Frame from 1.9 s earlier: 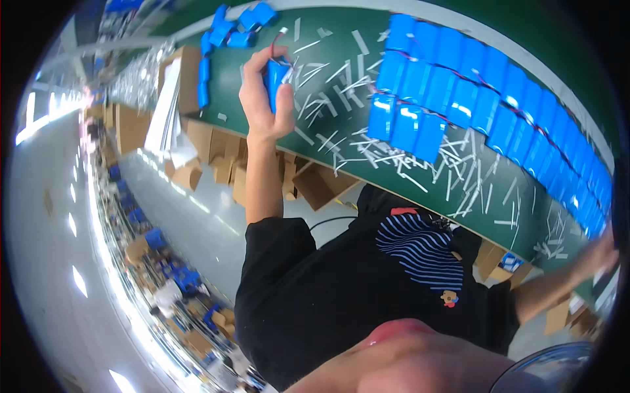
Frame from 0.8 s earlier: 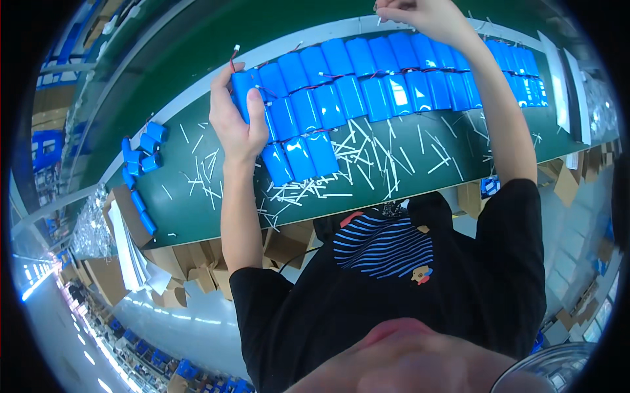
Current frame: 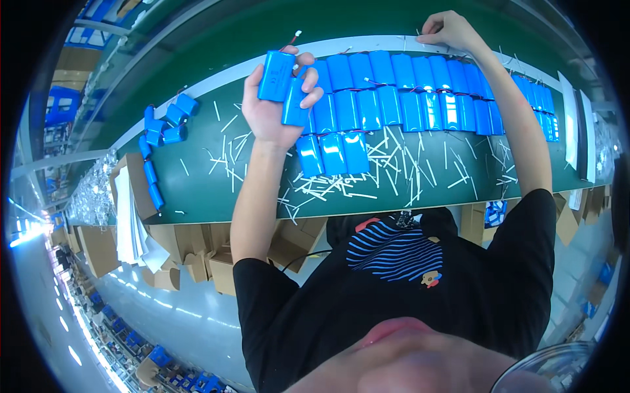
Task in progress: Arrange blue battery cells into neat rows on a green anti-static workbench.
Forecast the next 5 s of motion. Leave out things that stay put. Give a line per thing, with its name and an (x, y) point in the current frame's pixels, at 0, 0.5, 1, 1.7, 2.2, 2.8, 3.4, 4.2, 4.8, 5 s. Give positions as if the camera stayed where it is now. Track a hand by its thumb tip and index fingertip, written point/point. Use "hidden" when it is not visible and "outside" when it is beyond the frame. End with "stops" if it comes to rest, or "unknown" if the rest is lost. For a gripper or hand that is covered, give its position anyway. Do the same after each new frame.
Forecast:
blue battery pack with wire lead: (276, 77) (273, 73) (324, 86) (408, 151) (402, 153) (395, 146) stops
blue battery pack with wire lead: (295, 102) (293, 97) (316, 111) (382, 140) (379, 158) (374, 152) stops
blue battery pack with wire lead: (176, 114) (176, 114) (176, 114) (176, 114) (176, 114) (176, 114) (176, 114) (189, 141) (194, 136) (188, 128)
blue battery pack with wire lead: (174, 135) (174, 135) (174, 135) (174, 135) (174, 135) (178, 132) (187, 154) (190, 171) hidden hidden
left hand: (260, 65)/(292, 47) (258, 64)/(288, 44) (332, 100)/(322, 53) (393, 163)/(413, 128) (377, 179)/(387, 142) (190, 128)/(177, 121) (180, 147)/(172, 165) (192, 153)/(184, 132) (204, 133)/(189, 114) (205, 123)/(183, 107)
right hand: (418, 42)/(423, 40) (421, 19)/(426, 18) (317, 86)/(315, 71) (410, 156)/(410, 130) (394, 175)/(398, 143) (404, 171)/(399, 153) (412, 162)/(405, 149) unknown

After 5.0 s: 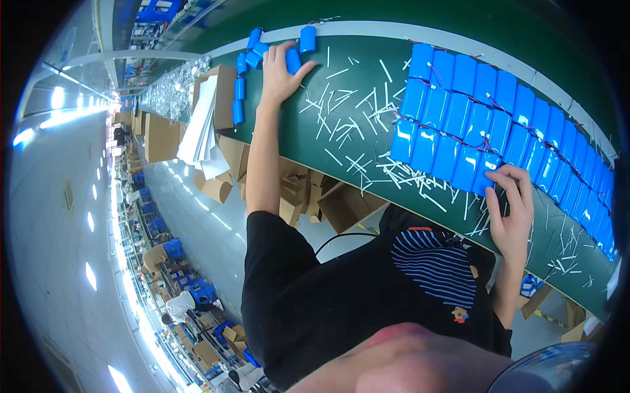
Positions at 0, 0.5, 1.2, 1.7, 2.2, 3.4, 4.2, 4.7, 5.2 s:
blue battery pack with wire lead: (308, 39) (323, 38) (328, 45) stops
blue battery pack with wire lead: (293, 61) (309, 43) (313, 51) stops
blue battery pack with wire lead: (262, 49) (262, 49) (262, 49) (262, 49) (270, 51) (269, 77) stops
blue battery pack with wire lead: (253, 59) (253, 59) (254, 69) (255, 75) (258, 82) stops
blue battery pack with wire lead: (238, 112) (238, 112) hidden hidden hidden hidden (260, 116) (231, 103) (254, 87)
left hand: (312, 62)/(294, 40) (333, 51)/(315, 22) (258, 79)/(252, 57) (260, 76)/(247, 56) (273, 52)/(265, 36) (242, 90)/(233, 84) (266, 121)/(251, 108) (240, 108)/(229, 107) (242, 86)/(234, 85)

